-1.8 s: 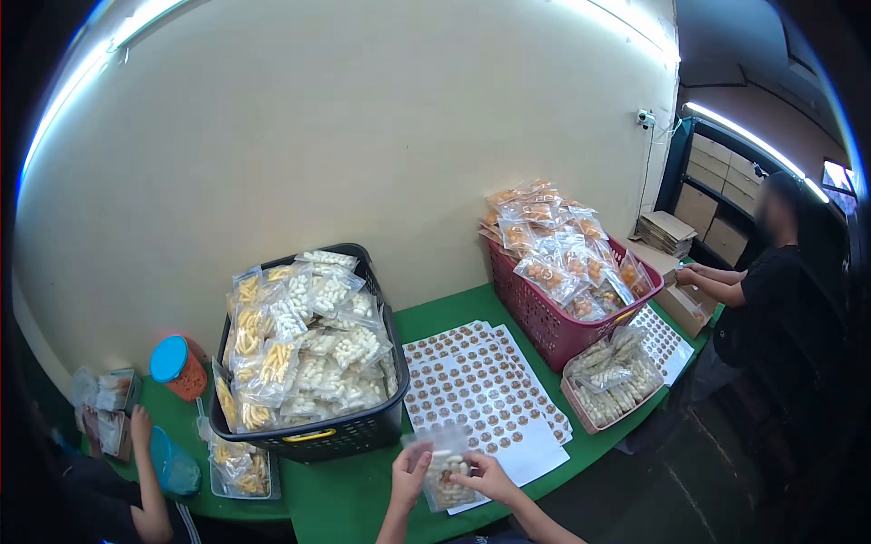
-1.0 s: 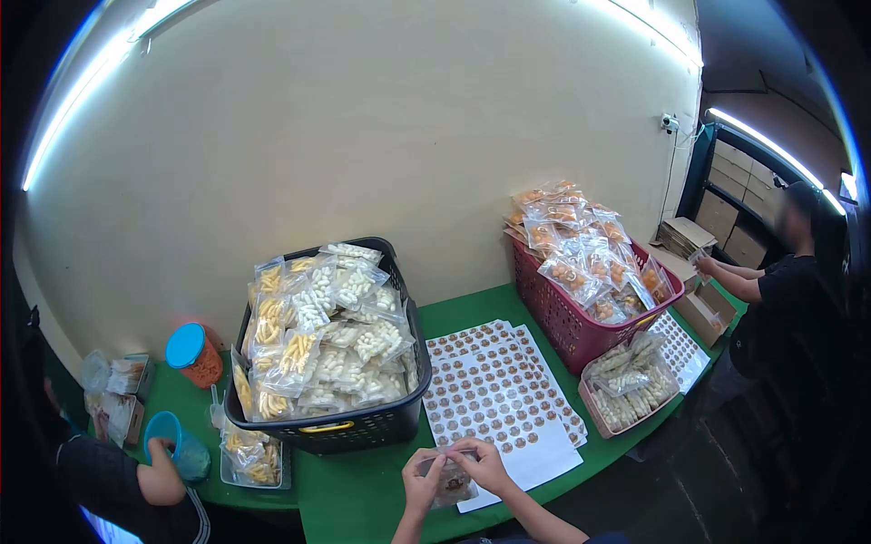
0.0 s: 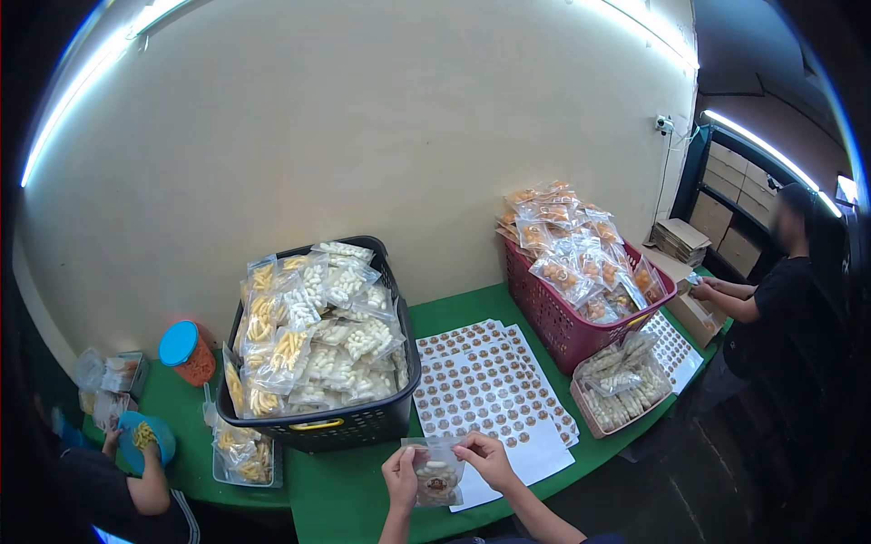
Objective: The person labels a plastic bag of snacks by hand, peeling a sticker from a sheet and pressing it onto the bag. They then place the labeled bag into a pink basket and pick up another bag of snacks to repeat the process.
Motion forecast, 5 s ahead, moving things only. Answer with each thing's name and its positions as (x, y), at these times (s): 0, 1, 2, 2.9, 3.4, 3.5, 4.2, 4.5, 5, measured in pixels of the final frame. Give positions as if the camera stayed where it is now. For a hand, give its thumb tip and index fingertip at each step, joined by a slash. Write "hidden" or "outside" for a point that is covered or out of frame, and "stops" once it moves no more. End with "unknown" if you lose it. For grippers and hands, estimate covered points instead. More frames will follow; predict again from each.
clear bag of white snacks: (434, 473) (460, 479) (463, 416) (547, 355) (657, 366) (662, 368) (658, 363) (647, 365) (638, 361)
left hand: (410, 449)/(425, 452) (446, 464)/(449, 461) (450, 443)/(450, 442) (546, 382)/(535, 370) (618, 404)/(621, 383) (619, 407)/(628, 390) (599, 378)/(608, 355) (600, 379)/(611, 356) (602, 372)/(609, 352)
right hand: (457, 452)/(456, 452) (463, 466)/(462, 463) (484, 411)/(477, 403) (562, 377)/(556, 368) (655, 374)/(658, 365) (665, 377)/(669, 367) (661, 370)/(663, 359) (653, 370)/(654, 360) (642, 370)/(639, 358)

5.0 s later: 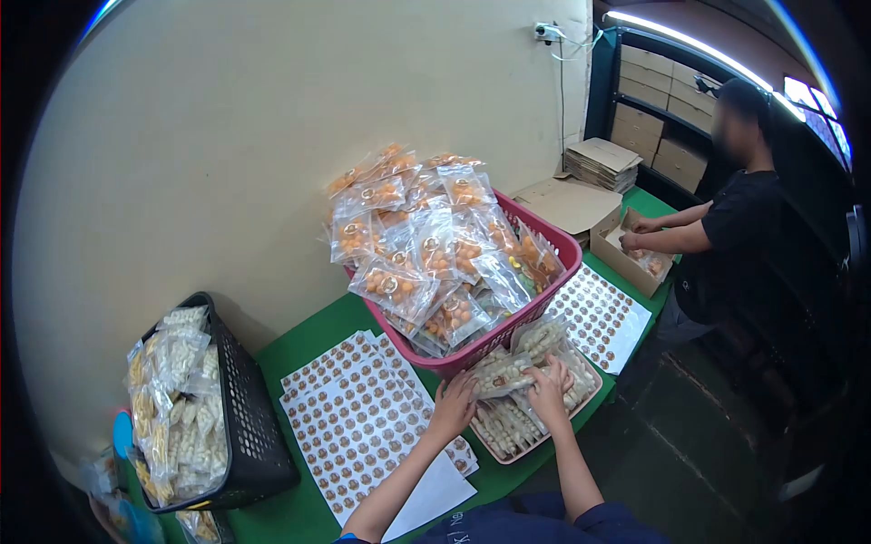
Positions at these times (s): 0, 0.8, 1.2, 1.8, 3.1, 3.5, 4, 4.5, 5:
clear bag of white snacks: (204, 418) (204, 418) (204, 418) (204, 418) (200, 418) (167, 445) (267, 477) (287, 521) (274, 526)
left hand: (472, 405)/(476, 379) (411, 477)/(406, 465) (359, 505)/(346, 496) (352, 517)/(351, 509) (260, 536)/(262, 533) (282, 532)/(283, 527) (288, 532)/(288, 525) (293, 532)/(299, 525) (283, 534)/(289, 527)
right hand: (536, 389)/(528, 375) (486, 415)/(500, 374) (467, 415)/(495, 369) (366, 522)/(359, 505) (217, 446)/(212, 440) (188, 463)/(177, 454) (303, 504)/(309, 480) outside/(309, 530) (287, 541)/(291, 535)

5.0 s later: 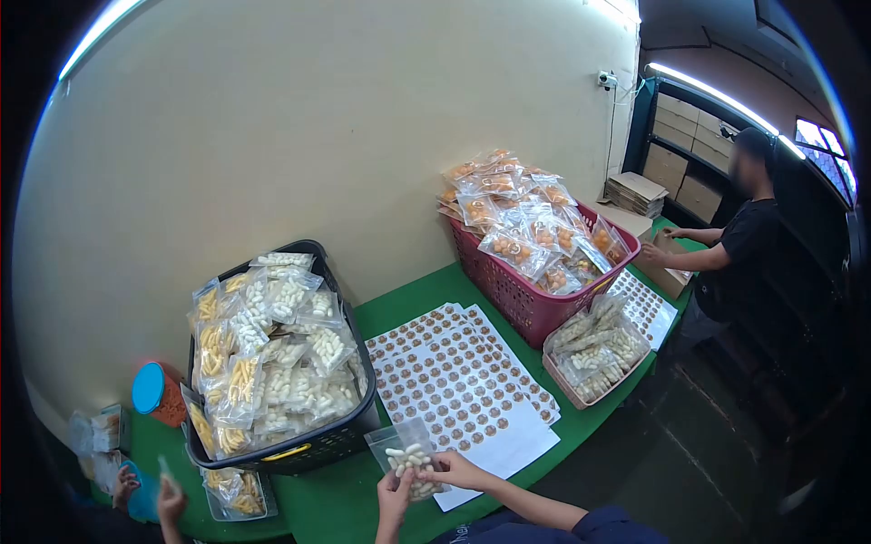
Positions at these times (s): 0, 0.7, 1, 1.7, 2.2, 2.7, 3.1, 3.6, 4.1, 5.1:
clear bag of white snacks: (407, 460) (420, 457) (436, 444) (383, 483) (406, 473) (414, 460) (417, 445) (436, 425) stops
round brown sticker: hidden hidden hidden (505, 423) (493, 433) (463, 429) (443, 441) (444, 431) stops
left hand: (410, 471)/(412, 465) (410, 452)/(417, 449) (441, 438)/(444, 435) (382, 476)/(384, 473) (403, 470)/(409, 464) (422, 467)/(416, 454) (426, 455)/(420, 439) (430, 435)/(432, 422) (420, 437)/(429, 428) (423, 432)/(432, 425)
right hand: (420, 476)/(418, 472) (438, 460)/(435, 456) (457, 445)/(456, 446) (500, 422)/(505, 418) (497, 430)/(496, 431) (468, 428)/(464, 419) (453, 438)/(446, 433) (453, 429)/(456, 417) (445, 435)/(452, 426) (449, 429)/(456, 421)

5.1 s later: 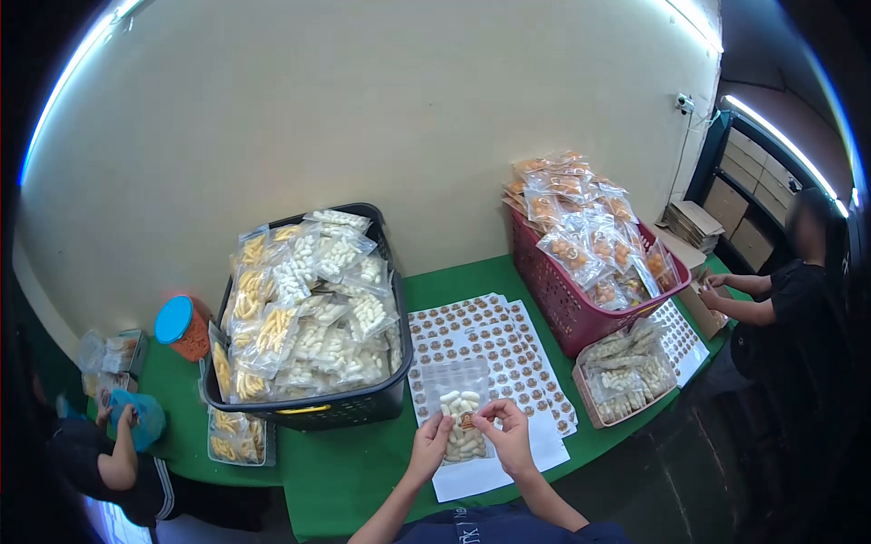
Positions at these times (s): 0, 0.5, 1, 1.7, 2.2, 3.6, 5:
clear bag of white snacks: (457, 413) (504, 395) (538, 380) (581, 378) (581, 374) (546, 380) (543, 403)
round brown sticker: (467, 420) (512, 401) (543, 387) (584, 386) (584, 379) (552, 385) (551, 408)
left hand: (448, 417)/(458, 412) (495, 403)/(501, 396) (540, 393)/(535, 380) (584, 390)/(577, 377) (582, 379)/(578, 372) (545, 386)/(538, 378) (548, 414)/(533, 402)
right hand: (476, 420)/(485, 413) (518, 401)/(527, 396) (554, 387)/(560, 378) (592, 384)/(589, 377) (591, 379)/(587, 370) (558, 374)/(551, 373) (553, 400)/(556, 410)

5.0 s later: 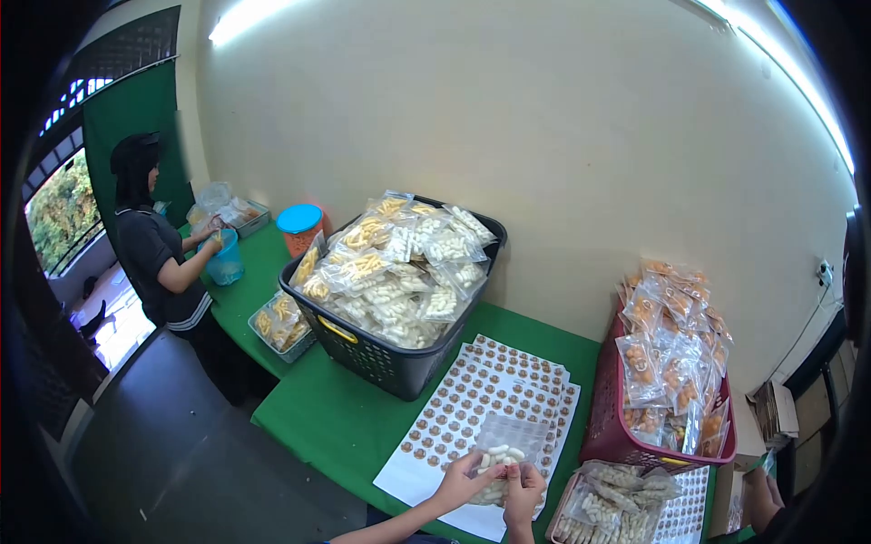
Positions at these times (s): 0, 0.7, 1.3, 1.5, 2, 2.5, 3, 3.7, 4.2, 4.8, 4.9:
clear bag of white snacks: (504, 460) (441, 398) (373, 386) (370, 392) (371, 404) (367, 384) (358, 369) (363, 372) (351, 398) (314, 374) (314, 376)
round brown sticker: (506, 469) (444, 408) (374, 395) (369, 401) (370, 413) (365, 390) (354, 378) hidden hidden hidden hidden
left hand: (499, 471)/(499, 455) (436, 408)/(439, 401) (363, 391)/(370, 382) (363, 393)/(373, 389) (377, 387)/(387, 383) (371, 361)/(374, 358) (358, 344)/(362, 344) (359, 389)/(361, 362) (344, 390)/(351, 390) (311, 349)/(317, 356) (308, 344)/(316, 355)
right hand: (512, 463)/(509, 475) (442, 413)/(445, 406) (379, 395)/(381, 392) (373, 392)/(375, 393) (391, 385)/(391, 389) (382, 368)/(384, 368) (386, 370)/(387, 366) (366, 385)/(370, 371) (354, 397)/(365, 390) (319, 390)/(327, 394) (317, 398)/(326, 402)

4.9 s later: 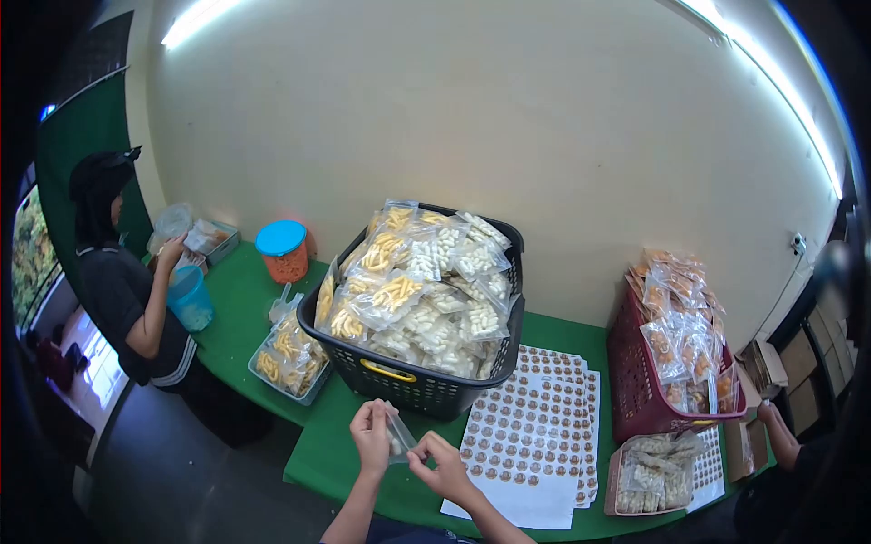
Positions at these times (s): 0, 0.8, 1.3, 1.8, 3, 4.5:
clear bag of white snacks: (397, 437) (512, 428) (622, 454) (702, 491) (644, 482) (642, 484)
round brown sticker: hidden hidden (622, 463) (702, 498) hidden hidden
left hand: (378, 402)/(389, 411) (504, 447)/(502, 433) (601, 485)/(598, 466) (629, 507)/(634, 488) (634, 483)/(635, 456) (645, 484)/(637, 467)
right hand: (410, 460)/(421, 460) (528, 453)/(530, 435) (623, 473)/(626, 463) (699, 503)/(708, 496) (649, 484)/(659, 478) (654, 466)/(673, 459)

